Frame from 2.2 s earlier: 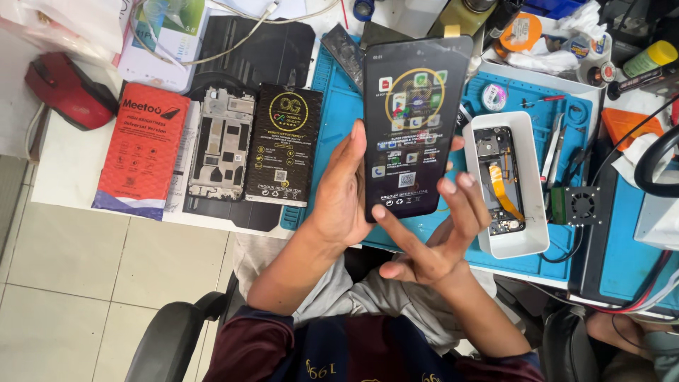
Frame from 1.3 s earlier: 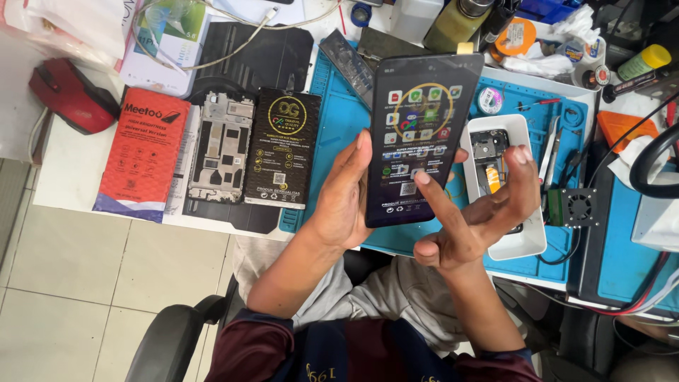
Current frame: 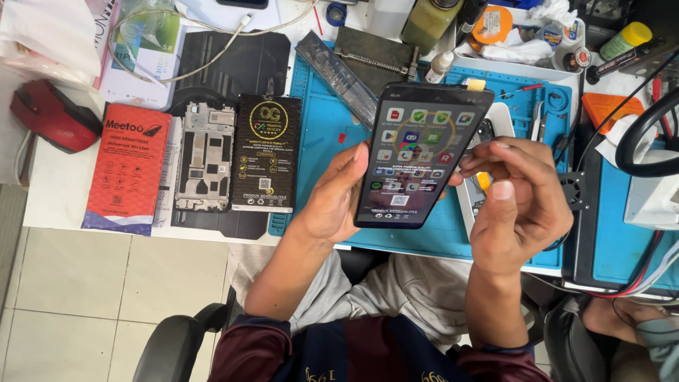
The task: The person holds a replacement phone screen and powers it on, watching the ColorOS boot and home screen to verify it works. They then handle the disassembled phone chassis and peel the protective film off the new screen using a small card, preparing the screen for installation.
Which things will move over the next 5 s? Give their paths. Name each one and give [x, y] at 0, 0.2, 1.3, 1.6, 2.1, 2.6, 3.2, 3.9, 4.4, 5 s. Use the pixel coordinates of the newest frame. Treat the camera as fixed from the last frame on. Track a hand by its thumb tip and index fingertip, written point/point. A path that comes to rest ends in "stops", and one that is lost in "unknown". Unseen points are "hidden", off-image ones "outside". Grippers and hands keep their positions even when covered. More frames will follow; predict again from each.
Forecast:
right hand: [502, 181]/[497, 150] [492, 181]/[485, 156] [455, 208]/[477, 155] [453, 198]/[480, 148] [434, 204]/[462, 152] [431, 189]/[459, 134] [435, 182]/[464, 128] [424, 195]/[452, 145] [409, 218]/[429, 178] [408, 228]/[430, 186]

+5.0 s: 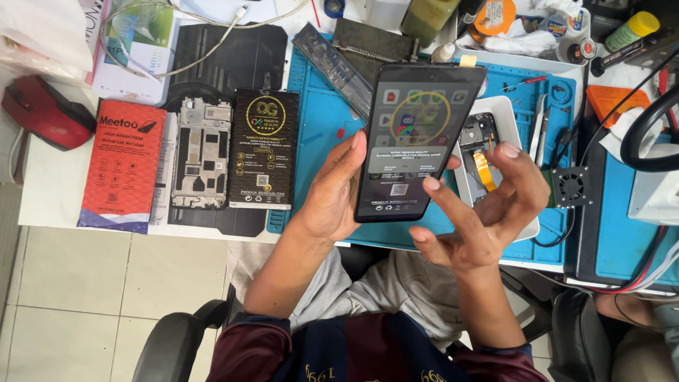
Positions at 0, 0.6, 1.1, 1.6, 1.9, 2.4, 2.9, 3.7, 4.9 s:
replacement phone screen with frame: [415, 142] [413, 141] [410, 136] [419, 150] [429, 182] [447, 178] [444, 127] [431, 150] [411, 136]
yellow-edged phone battery: hidden hidden hidden hidden hidden hidden hidden [420, 166] [390, 155]
copper-shielded phone motherboard: hidden hidden hidden hidden hidden hidden hidden [456, 126] [441, 115]
left hand: [358, 130]/[424, 132] [357, 131]/[420, 131] [352, 126]/[410, 126] [359, 130]/[429, 138] [374, 142]/[446, 159] [389, 162]/[449, 161] [426, 169]/[426, 121] [447, 179]/[429, 128] [423, 161]/[431, 130]
right hand: [407, 227]/[430, 183] [408, 218]/[481, 155] [390, 217]/[474, 151] [451, 208]/[505, 127] [493, 228]/[537, 92] [534, 209]/[537, 103] [422, 217]/[443, 186] [473, 172]/[486, 161] [449, 160]/[437, 143]

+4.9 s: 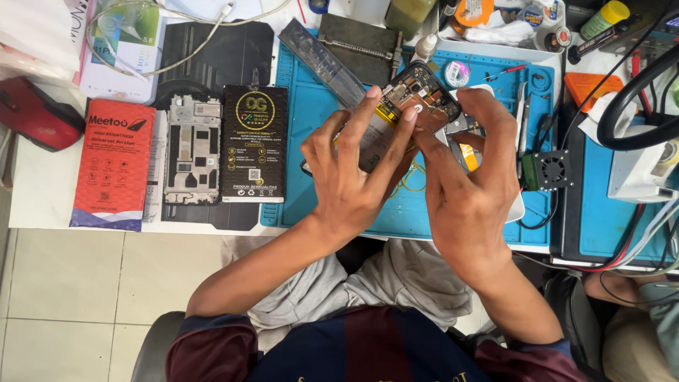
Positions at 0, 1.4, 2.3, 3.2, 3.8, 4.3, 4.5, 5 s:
replacement phone screen with frame: [395, 119] [419, 135] [426, 139] [433, 138] [397, 110] [383, 130] [388, 121] [416, 122]
yellow-edged phone battery: [376, 138] [405, 154] [400, 156] [400, 158] hidden hidden hidden hidden
copper-shielded phone motherboard: [422, 98] [444, 118] [451, 124] [457, 123] hidden hidden hidden hidden
left hand: [408, 143]/[413, 111] [423, 154]/[396, 124] [420, 154]/[417, 124] [426, 149]/[422, 126] [402, 137]/[389, 97] [355, 132]/[393, 118] [370, 140]/[393, 116] [407, 163]/[397, 112]
right hand: [432, 141]/[420, 123] [425, 148]/[433, 136] [417, 167]/[425, 145] [425, 149]/[433, 149] [410, 181]/[444, 132] [377, 187]/[428, 116] [378, 189]/[423, 117] [399, 164]/[405, 114]

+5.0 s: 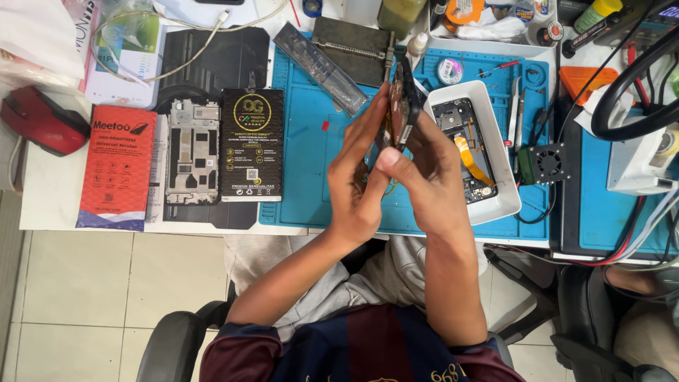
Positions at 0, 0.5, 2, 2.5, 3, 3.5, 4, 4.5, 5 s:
replacement phone screen with frame: [401, 115] [409, 130] [595, 197] [584, 187] [530, 220] [536, 217] [626, 211] [606, 195] [409, 153]
yellow-edged phone battery: hidden [381, 144] hidden hidden hidden hidden [468, 158] stops
copper-shielded phone motherboard: hidden [409, 113] [566, 140] [557, 147] [566, 177] [555, 171] [515, 115] [488, 135] [467, 150]
left hand: [391, 154]/[381, 106] [367, 149]/[379, 110] [480, 142]/[474, 127] [496, 127]/[479, 109] [617, 188]/outside [607, 185]/[674, 122] [563, 126]/[588, 68] [513, 151]/[536, 98] [368, 173]/[397, 109]
right hand: [386, 157]/[392, 108] [404, 158]/[407, 106] outside/[533, 161] [677, 184]/[522, 155] [611, 205]/[541, 157] [621, 200]/[519, 156] outside/[576, 174] outside/[555, 154] [369, 181]/[434, 120]

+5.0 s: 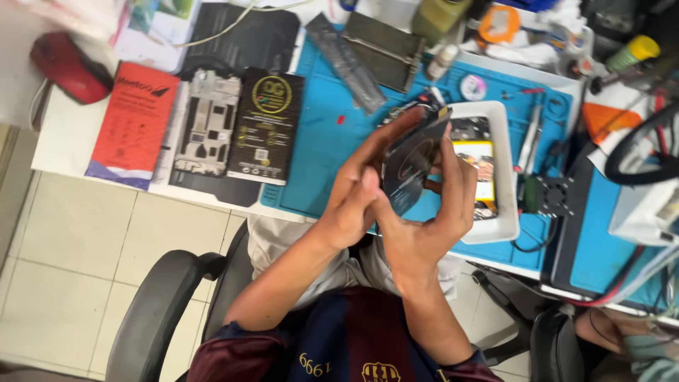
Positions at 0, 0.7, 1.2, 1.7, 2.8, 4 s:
replacement phone screen with frame: [414, 161] [360, 157] [369, 163] stops
left hand: [369, 173]/[410, 116] [316, 152]/[375, 139] [334, 157]/[388, 139] [334, 158]/[388, 139] [371, 172]/[368, 161] [373, 165]/[370, 165]
right hand: [370, 182]/[444, 133] [380, 167]/[393, 168] [390, 172]/[398, 171] [389, 177]/[394, 172] [379, 172]/[401, 165] [386, 182]/[391, 169]

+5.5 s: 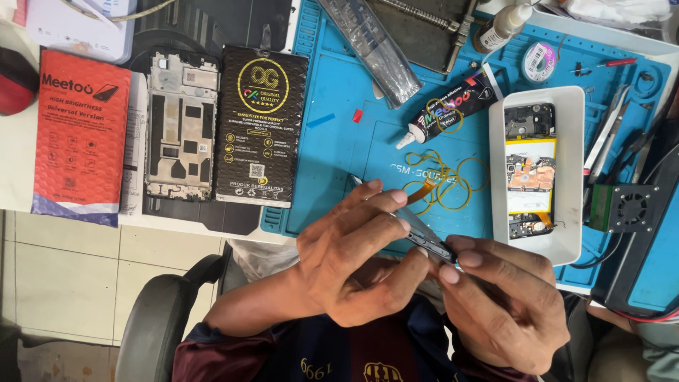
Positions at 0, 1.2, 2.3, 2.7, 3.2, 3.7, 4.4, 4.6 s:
replacement phone screen with frame: [418, 232] [436, 249] [443, 232] [454, 230] [446, 235] [421, 227] [416, 231] [419, 234]
thin metal pry card: hidden hidden [655, 7] [630, 132] [465, 309] [446, 297] [452, 299] [451, 314]
left hand: [426, 255]/[421, 255] [456, 255]/[434, 253] [461, 243]/[438, 238] [466, 231]/[455, 227] [449, 240]/[443, 236] [411, 232]/[425, 238] [411, 250]/[423, 252] [414, 255]/[423, 250]
right hand: [430, 250]/[454, 263] [669, 35]/[659, 28] outside [663, 131]/outside [462, 293]/[485, 304] [454, 295]/[470, 299] [449, 297]/[473, 300] [438, 298]/[458, 300]

